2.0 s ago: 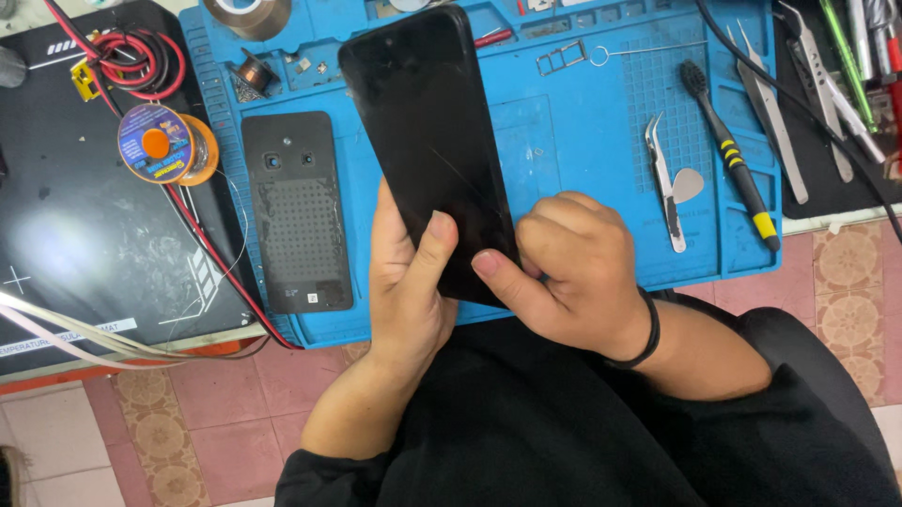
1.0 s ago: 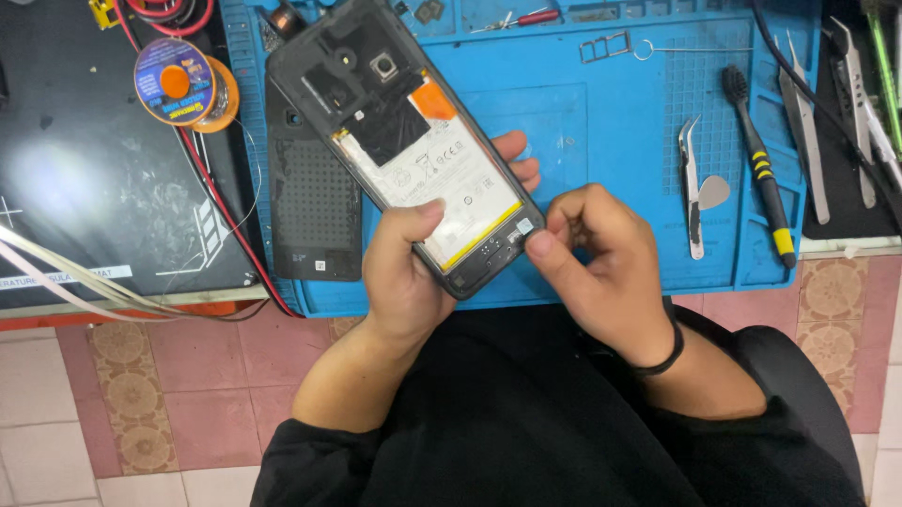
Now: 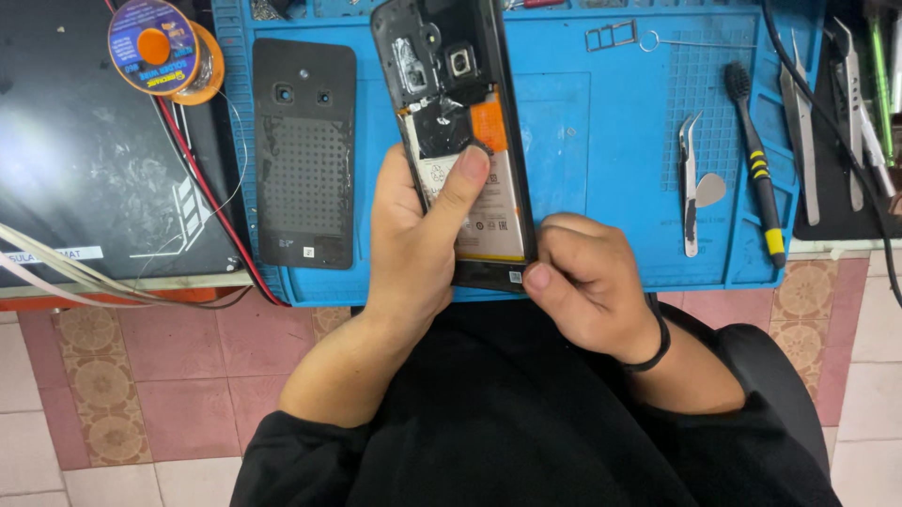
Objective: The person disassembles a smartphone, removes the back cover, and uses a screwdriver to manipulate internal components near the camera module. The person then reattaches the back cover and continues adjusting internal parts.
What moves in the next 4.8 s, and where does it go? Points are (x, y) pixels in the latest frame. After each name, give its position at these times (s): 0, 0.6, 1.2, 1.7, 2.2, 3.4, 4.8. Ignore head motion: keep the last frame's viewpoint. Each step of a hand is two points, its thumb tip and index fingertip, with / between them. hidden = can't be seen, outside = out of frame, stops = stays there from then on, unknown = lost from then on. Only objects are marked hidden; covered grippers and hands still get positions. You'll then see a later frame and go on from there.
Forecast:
black smartphone with exposed battery: (458, 141) (514, 182) (554, 216) (571, 228) (570, 251) (541, 214) (479, 184)
left hand: (472, 157)/(465, 143) (526, 220)/(505, 183) (551, 260)/(538, 202) (556, 276)/(550, 207) (556, 302)/(551, 227) (540, 248)/(526, 212) (466, 223)/(493, 181)
right hand: (521, 271)/(555, 285) (563, 230)/(567, 255) (626, 223)/(613, 240) (683, 192)/(648, 216) (712, 192)/(667, 241) (619, 210)/(588, 226) (495, 323)/(542, 317)

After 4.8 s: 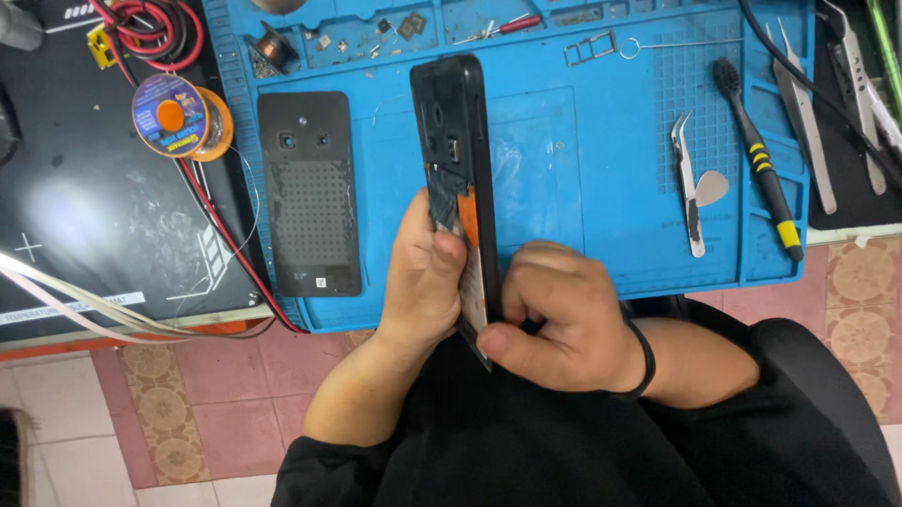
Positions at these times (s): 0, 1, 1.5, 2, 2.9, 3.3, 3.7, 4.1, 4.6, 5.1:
black smartphone with exposed battery: (458, 204) (482, 218) (472, 206) (461, 191) (483, 166) (520, 180) (512, 221) (512, 213) (517, 209) (516, 194)
left hand: (444, 243)/(478, 198) (477, 248)/(483, 199) (465, 234)/(476, 193) (438, 213)/(472, 194) (463, 237)/(484, 191) (439, 264)/(385, 198) (496, 283)/(401, 174) (487, 268)/(408, 182) (486, 264)/(421, 184) (484, 257)/(425, 182)
right hand: (480, 335)/(528, 326) (497, 234)/(544, 263) (490, 258)/(535, 280) (466, 306)/(515, 305) (505, 288)/(548, 143) (554, 275)/(561, 143) (566, 266)/(522, 151) (742, 166)/(755, 141) outside outside

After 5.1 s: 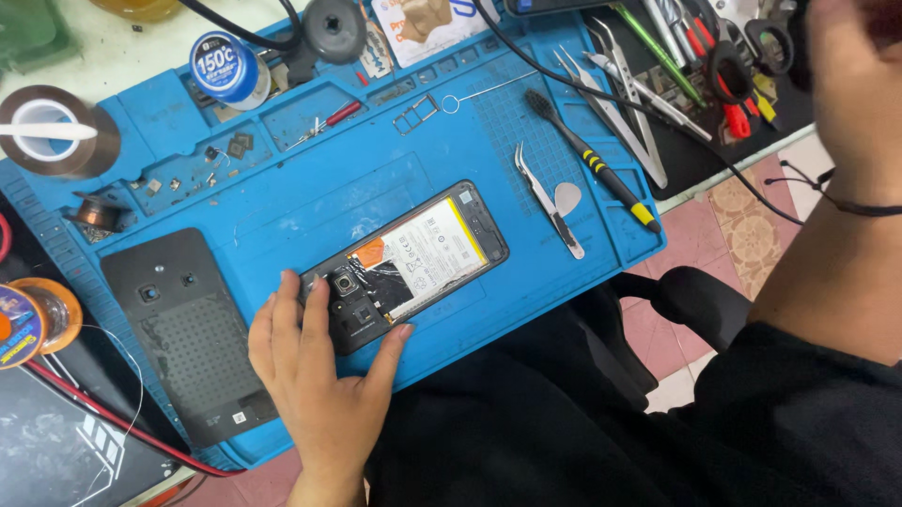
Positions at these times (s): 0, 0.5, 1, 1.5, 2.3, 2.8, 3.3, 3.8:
black smartphone with exposed battery: (403, 266) (401, 263) (391, 269) (375, 276) (365, 279) (361, 271) stops
dark precision screwdriver: hidden hidden (659, 32) (512, 28) (44, 254) (290, 311) (302, 308) (333, 274)
left hand: (401, 329)/(317, 285) (400, 326)/(315, 285) (399, 328)/(320, 285) (388, 336)/(303, 291) (377, 336)/(288, 297) (320, 312)/(226, 311) (311, 315)/(232, 321) (320, 344)/(273, 334)
right hand: (791, 64)/(794, 53) (709, 55)/(695, 49) (634, 62)/(632, 36) (515, 56)/(502, 42) (33, 212)/(25, 220) (298, 281)/(285, 284) (317, 277)/(308, 282) (337, 242)/(338, 247)

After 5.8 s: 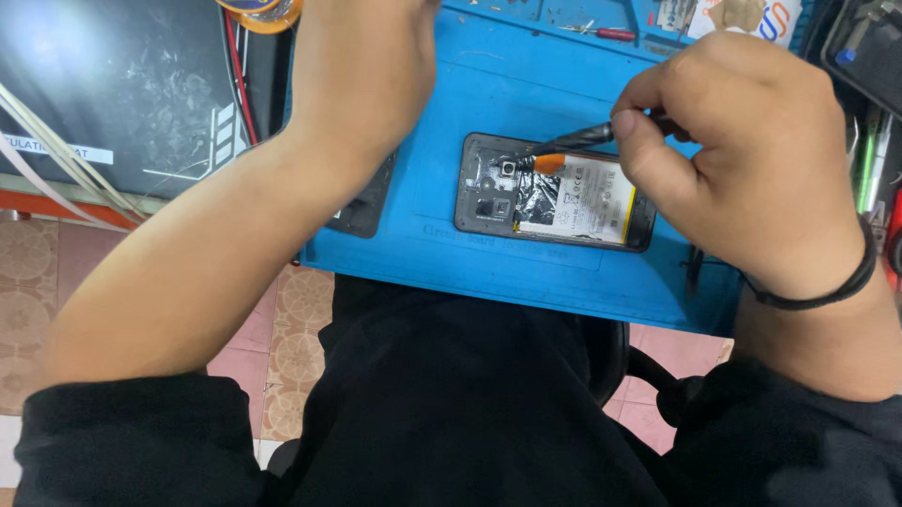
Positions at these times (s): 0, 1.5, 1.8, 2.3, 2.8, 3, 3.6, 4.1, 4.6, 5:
black smartphone with exposed battery: (555, 193) (542, 222) (545, 218) (539, 210) (536, 197) (533, 196) (525, 185) (525, 185) (541, 197) (557, 201)
dark precision screwdriver: (599, 135) hidden hidden hidden outside outside (555, 132) (502, 170) (498, 135) (502, 135)
right hand: (622, 118)/(639, 120) (484, 142)/(514, 123) (482, 150)/(495, 121) (489, 150)/(493, 121) outside outside (570, 109)/(608, 102) (518, 197)/(538, 165) (514, 124)/(538, 107) (519, 137)/(530, 115)

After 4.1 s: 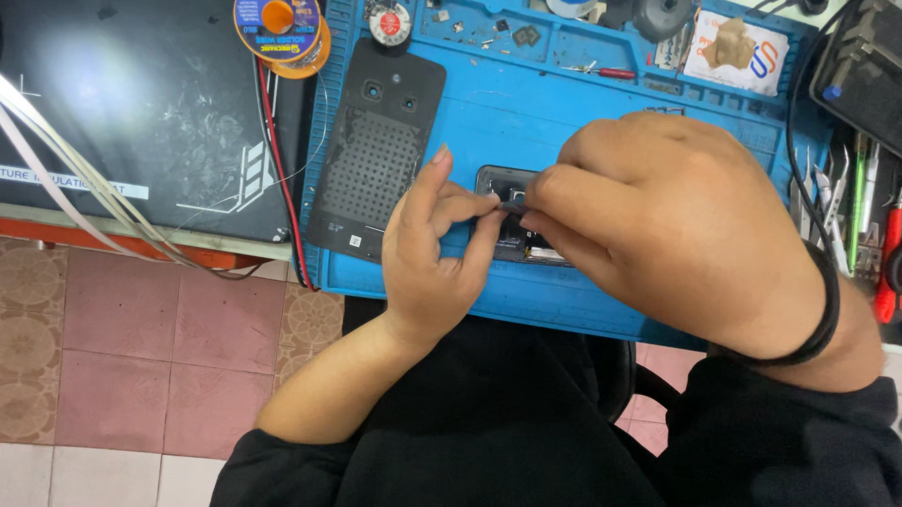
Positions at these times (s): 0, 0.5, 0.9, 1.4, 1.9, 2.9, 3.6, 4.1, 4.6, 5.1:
black smartphone with exposed battery: (543, 232) (558, 236) (571, 238) (607, 256) (601, 240) (570, 238) (580, 233) (596, 240) stops
dark precision screwdriver: (519, 207) (513, 173) (517, 174) (526, 97) (536, 11) (527, 193) (573, 184) (570, 171) (567, 156) (564, 141)
left hand: (496, 207)/(441, 150) (531, 226)/(438, 133) (531, 225)/(447, 134) (539, 232)/(467, 141) (530, 229)/(464, 148) (500, 209)/(466, 164) (554, 268)/(500, 143) (559, 286)/(493, 135) (560, 285)/(493, 135) (561, 286)/(500, 138)
right hand: (533, 231)/(553, 204) (528, 163)/(551, 149) (533, 175)/(543, 156) (526, 179)/(535, 153) (519, 19)/outside (540, 197)/(572, 179) (592, 181)/(627, 172) (577, 201)/(588, 169) (575, 194)/(576, 155) (585, 143)/(610, 118)

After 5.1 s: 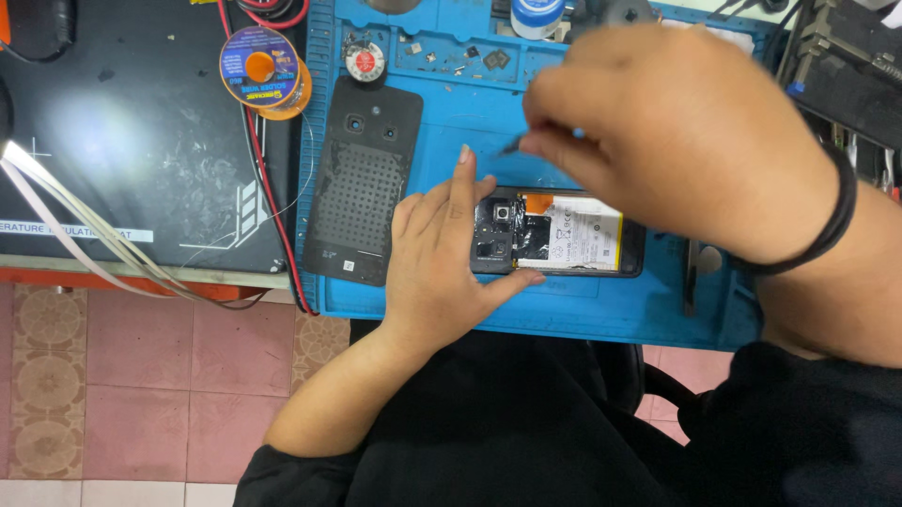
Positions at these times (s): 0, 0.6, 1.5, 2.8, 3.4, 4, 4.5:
black smartphone with exposed battery: (552, 232) (552, 234) (510, 237) (521, 234) (527, 233) stops
dark precision screwdriver: (514, 146) (423, 45) (488, 213) hidden hidden (419, 26) (484, 99)
left hand: (540, 281)/(459, 150) (539, 279)/(485, 167) (478, 223)/(442, 195) (528, 265)/(437, 155) (522, 260)/(447, 151) (519, 253)/(433, 155) (488, 224)/(416, 160)
right hand: (534, 146)/(553, 120) (432, 43)/(446, 28) (505, 218)/(529, 195) (517, 230)/(520, 201) (522, 228)/(544, 207) (416, 35)/(432, 14) (468, 90)/(497, 75)

